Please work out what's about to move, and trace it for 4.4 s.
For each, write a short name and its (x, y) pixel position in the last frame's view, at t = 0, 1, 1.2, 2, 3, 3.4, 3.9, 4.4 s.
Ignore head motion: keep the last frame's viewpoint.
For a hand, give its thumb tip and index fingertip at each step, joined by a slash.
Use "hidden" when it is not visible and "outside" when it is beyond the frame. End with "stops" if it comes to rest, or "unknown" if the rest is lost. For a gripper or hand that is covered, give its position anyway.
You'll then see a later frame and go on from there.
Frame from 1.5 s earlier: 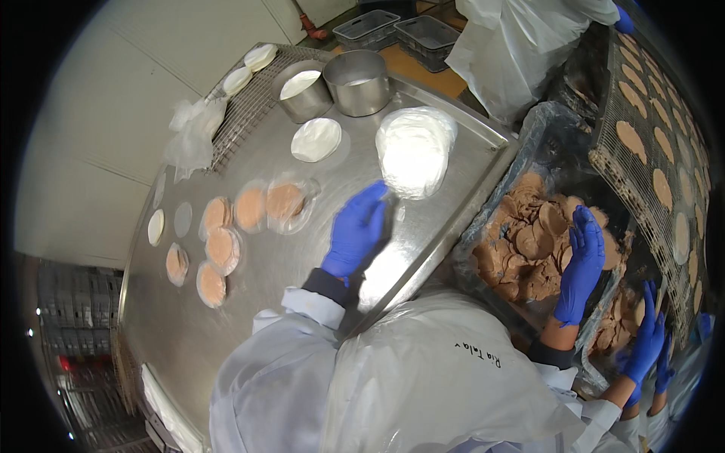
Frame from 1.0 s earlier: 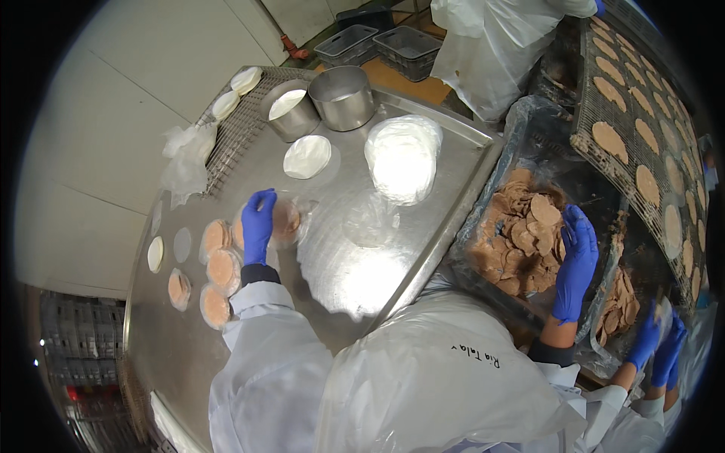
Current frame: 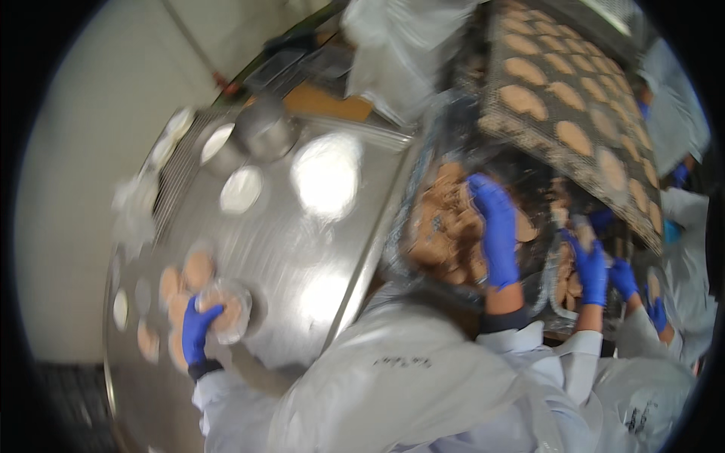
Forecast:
stack of patties on round plastic film: (225, 311) (199, 355) (199, 355) (199, 355) (199, 355) (199, 355) hidden hidden
stack of small white paper discs: (240, 190) (240, 190) (240, 187) (235, 195) (260, 222) (263, 224) stops
left hand: (220, 312)/(208, 299) (307, 189)/(298, 179) (264, 188)/(257, 181) (214, 203)/(222, 197) (281, 231)/(271, 211) (275, 243)/(265, 226) (281, 247)/(274, 230) (307, 260)/(308, 242)
right hand: (485, 191)/(477, 181) (497, 232)/(490, 222) (497, 231)/(491, 222) (496, 203)/(490, 194) (499, 200)/(488, 193) (523, 195)/(513, 182) (539, 168)/(517, 161) (527, 162)/(501, 146)

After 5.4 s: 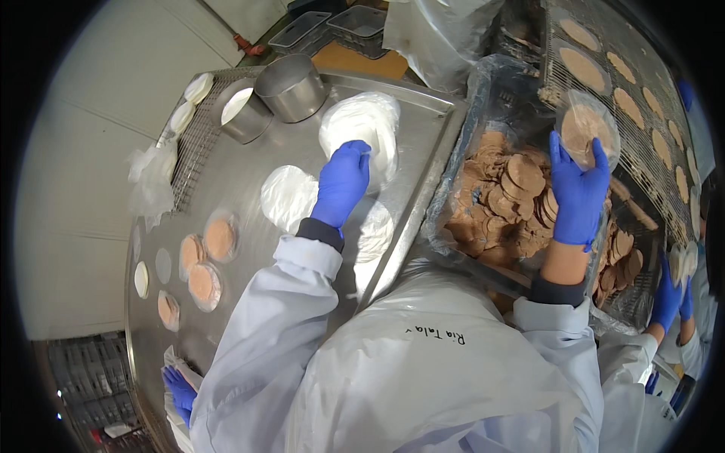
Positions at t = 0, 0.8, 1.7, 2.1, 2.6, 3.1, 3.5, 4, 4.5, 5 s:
stack of patties on round plastic film: (587, 130) (569, 138) (557, 148) (581, 134) (568, 140) (527, 160) (512, 166) (512, 172) (414, 120) (402, 143)
small translucent paper disc: (163, 265) (163, 265) (163, 265) (163, 265) (163, 265) (163, 265) (163, 265) (163, 265) (163, 265) (164, 240)
round clear plastic sheet: hidden hidden hidden hidden (352, 222) (361, 194) (353, 155) hidden hidden hidden
left hand: (368, 158)/(363, 145) (404, 179)/(400, 159) (373, 246)/(377, 232) (322, 196)/(322, 192) (356, 221)/(356, 208) (332, 184)/(347, 178) (354, 159)/(362, 147) (237, 197)/(226, 187) (185, 259)/(179, 263) (177, 239)/(175, 242)
right hand: (595, 141)/(581, 129) (594, 136)/(578, 119) (573, 154)/(559, 140) (603, 145)/(587, 127) (574, 149)/(564, 137) (543, 160)/(528, 146) (538, 167)/(514, 147) (538, 167)/(522, 151) (453, 107)/(442, 102) (438, 129)/(428, 126)

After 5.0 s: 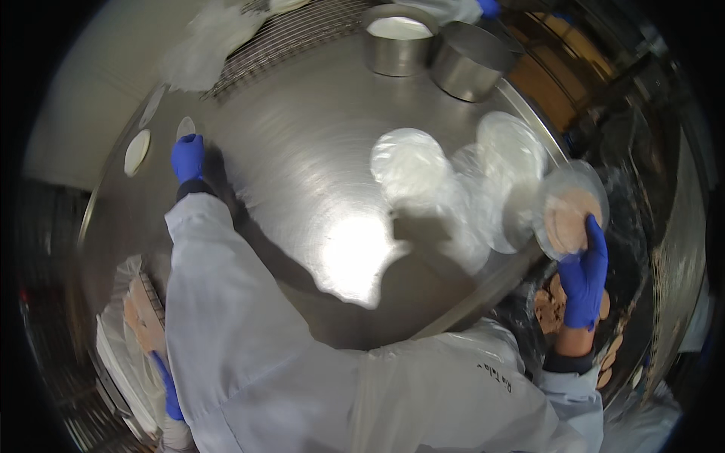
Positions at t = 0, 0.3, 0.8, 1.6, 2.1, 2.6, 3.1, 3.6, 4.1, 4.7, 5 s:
stack of patties on round plastic film: (571, 215) (595, 233) (490, 245) (381, 232) (322, 226) stops
small translucent paper disc: (187, 129) (475, 171) hidden hidden hidden hidden hidden hidden hidden hidden hidden
left hand: (201, 135)/(196, 137) (435, 165)/(433, 132) (471, 235)/(464, 201) (457, 162)/(453, 135) (489, 178)/(484, 147) (401, 211)/(408, 196) (417, 185)/(412, 152) (453, 205)/(449, 178) (436, 214)/(433, 177) (449, 193)/(445, 158) (422, 191)/(419, 158)
right hand: (592, 221)/(577, 205) (612, 248)/(598, 212) (575, 282)/(573, 245) (592, 292)/(588, 272) (600, 305)/(594, 287) (565, 301)/(568, 288) (564, 301)/(569, 288) (564, 303)/(569, 290) stops

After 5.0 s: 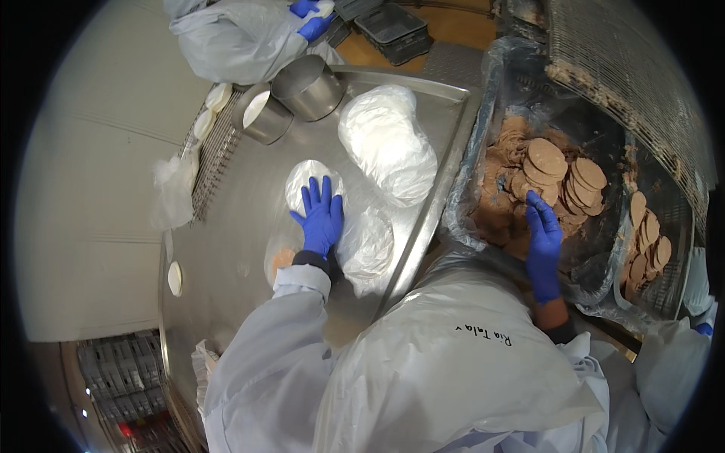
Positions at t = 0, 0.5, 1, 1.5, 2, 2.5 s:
stack of small white paper discs: (313, 187) (310, 186) (318, 189) (326, 190) (323, 190) (317, 202)
left hand: (340, 200)/(327, 179) (323, 173)/(307, 156) (340, 186)/(322, 165) (353, 202)/(334, 179) (333, 203)/(317, 184) (337, 199)/(326, 177)

